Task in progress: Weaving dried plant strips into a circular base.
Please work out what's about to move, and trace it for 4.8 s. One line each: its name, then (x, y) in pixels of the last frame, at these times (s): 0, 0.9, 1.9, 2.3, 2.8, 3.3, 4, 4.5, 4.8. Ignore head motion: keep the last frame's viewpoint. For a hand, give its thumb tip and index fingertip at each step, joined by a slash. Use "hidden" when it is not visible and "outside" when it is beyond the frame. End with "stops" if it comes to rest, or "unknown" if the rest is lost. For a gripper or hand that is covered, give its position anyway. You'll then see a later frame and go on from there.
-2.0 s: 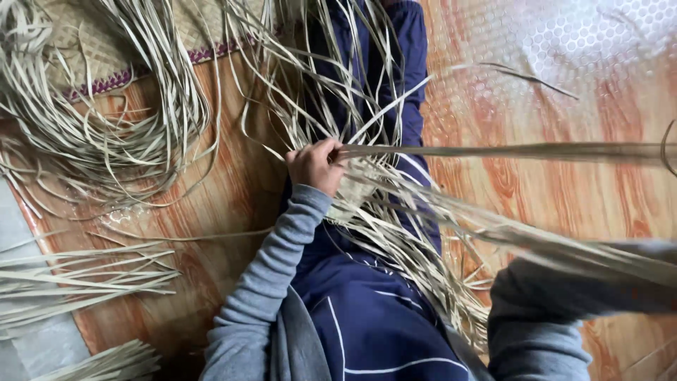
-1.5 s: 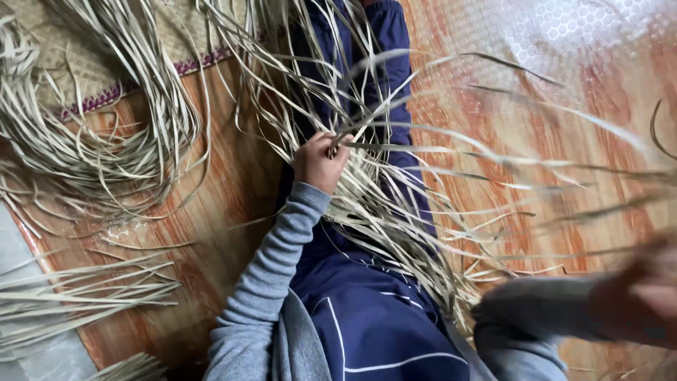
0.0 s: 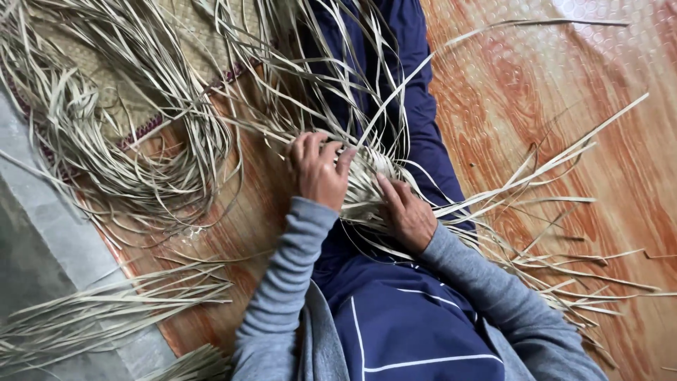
partly woven circular base with loose plant strips: (365, 180) (378, 182) (379, 188) stops
left hand: (356, 150)/(340, 148) (362, 151)/(358, 158) (370, 170)/(362, 165) (371, 172)/(364, 167) (368, 164)/(367, 169) (375, 163)/(367, 166) (378, 166)/(369, 168) (366, 163)/(365, 172) (363, 161)/(361, 171)
right hand: (381, 205)/(379, 173) (372, 147)/(375, 149) (382, 174)/(383, 165) (385, 169)/(387, 160) (383, 165)/(390, 163) (387, 158)/(391, 154) (381, 155)/(390, 155) stops

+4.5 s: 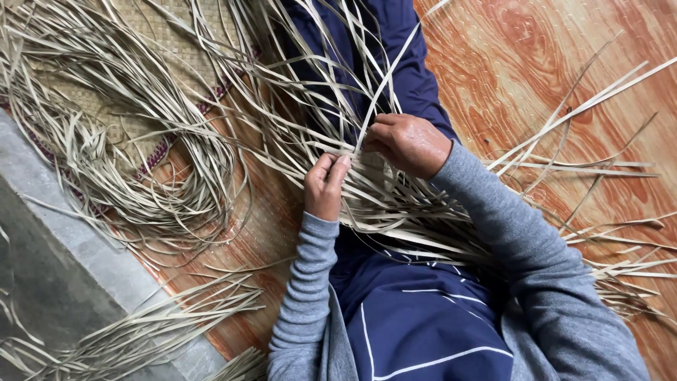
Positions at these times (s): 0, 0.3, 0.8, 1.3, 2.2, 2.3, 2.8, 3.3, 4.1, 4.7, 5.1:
left hand: (349, 158)/(351, 166) (347, 155)/(349, 164) (357, 159)/(352, 156) (353, 162)/(351, 159) (344, 150)/(345, 159) (367, 156)/(357, 161) (335, 149)/(342, 147) (338, 151)/(339, 152) (348, 154)/(347, 154) (330, 155)/(332, 157) (340, 155)/(340, 166)
right hand: (366, 148)/(377, 143) (366, 148)/(378, 144) (366, 147)/(379, 147) (367, 149)/(377, 146) (364, 179)/(371, 181) (363, 183)/(369, 181) (369, 148)/(369, 145) (351, 160)/(363, 152) (360, 145)/(363, 134) (376, 187)/(376, 175) (372, 191)/(373, 189)

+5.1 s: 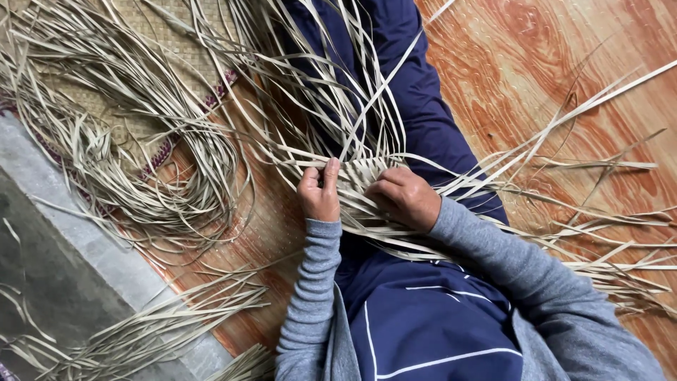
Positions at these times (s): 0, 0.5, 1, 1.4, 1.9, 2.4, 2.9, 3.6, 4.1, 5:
left hand: (337, 158)/(337, 169) (346, 164)/(345, 174) (340, 169)/(342, 161) (340, 166)/(341, 162) (350, 176)/(343, 172) (348, 163)/(349, 167) (342, 159)/(340, 170) (355, 159)/(343, 168) (337, 160)/(344, 167) (353, 160)/(349, 163)
right hand: (369, 193)/(370, 191) (366, 193)/(369, 191) (374, 192)/(375, 188) (372, 167)/(376, 162) (333, 169)/(339, 159) (361, 175)/(368, 176) (486, 187)/(485, 163) (359, 191)/(357, 176) (363, 168)/(363, 166) (359, 182)/(360, 181)

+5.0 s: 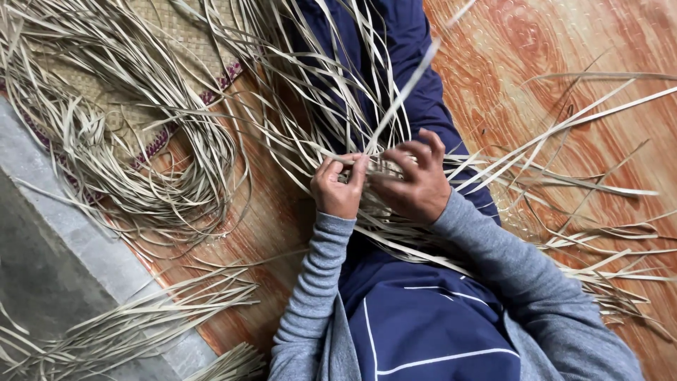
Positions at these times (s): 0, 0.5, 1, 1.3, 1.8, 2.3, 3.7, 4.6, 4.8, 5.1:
partly woven circular base with loose plant strips: (379, 190) (377, 185) (372, 188) (374, 189) (370, 183) (370, 182) (364, 193) (370, 195) stops
left hand: (366, 156)/(361, 159) (363, 157)/(358, 162) (273, 135)/(270, 143) (252, 137)/(279, 131) (346, 157)/(338, 163) (341, 171)/(338, 163) (331, 169)/(339, 183) (335, 174)/(341, 176) (340, 174)/(340, 179) (332, 181)/(337, 178)
right hand: (371, 178)/(373, 177) (362, 223)/(366, 189) (371, 212)/(371, 194) (371, 212)/(370, 194) (368, 203)/(361, 187) (362, 202)/(354, 190) (369, 185)/(361, 161) (364, 155)/(369, 149) (366, 167)/(365, 156) (351, 171)/(345, 167)

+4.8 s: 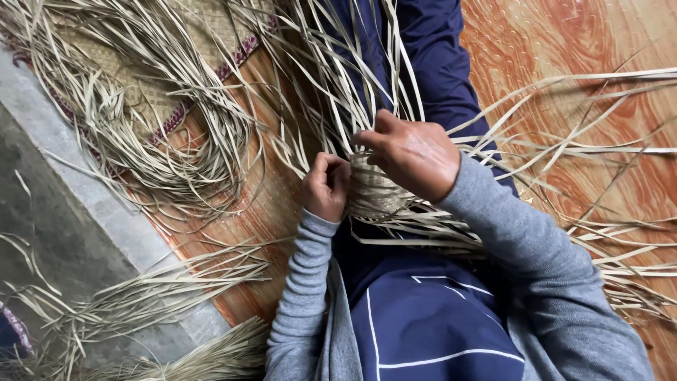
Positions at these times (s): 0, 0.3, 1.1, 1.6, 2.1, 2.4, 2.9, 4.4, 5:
left hand: (345, 163)/(345, 168) (339, 170)/(342, 167) (339, 163)/(339, 171) (332, 162)/(334, 169) (350, 153)/(351, 157) (356, 151)/(352, 166) (365, 162)/(355, 161) (363, 158)/(358, 160) (373, 157)/(364, 165)
right hand: (370, 157)/(370, 146) (358, 160)/(353, 155) (364, 150)/(363, 154) (387, 165)/(381, 157) (378, 204)/(374, 195) (380, 215)/(384, 214) (357, 138)/(369, 141) (365, 137)/(375, 144) (361, 142)/(370, 137)

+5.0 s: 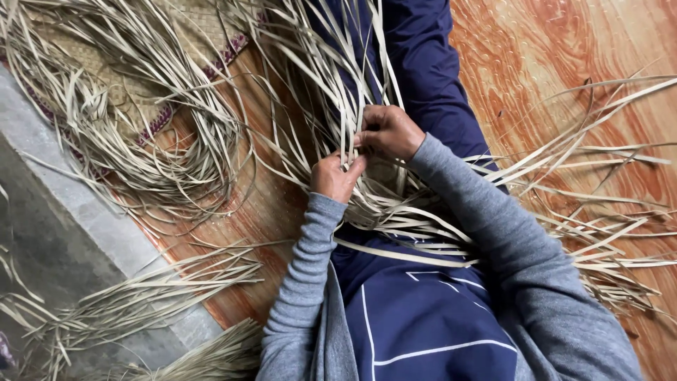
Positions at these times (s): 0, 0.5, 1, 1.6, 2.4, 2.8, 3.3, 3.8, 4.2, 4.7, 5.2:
partly woven circular base with loose plant strips: (381, 186) (375, 187) (369, 190) (368, 190) (372, 191) (372, 189) (373, 181) (370, 186) stops
left hand: (366, 160)/(356, 169) (352, 135)/(342, 170) (344, 139)/(350, 164) (330, 161)/(338, 173) (350, 159)/(350, 165) (345, 158)/(347, 165) (350, 159)/(351, 166) (345, 159)/(352, 164) (348, 172)/(353, 165) (354, 167)/(351, 155) (341, 160)/(343, 155)
right hand: (353, 146)/(362, 140) (367, 178)/(378, 171) (373, 165)/(369, 148) (368, 152)/(372, 149) (373, 165)/(382, 164) (380, 166)/(385, 162) (393, 213)/(389, 209) (376, 191)/(378, 176) (367, 182)/(373, 173) (391, 193)/(382, 171) (627, 119)/(616, 118)

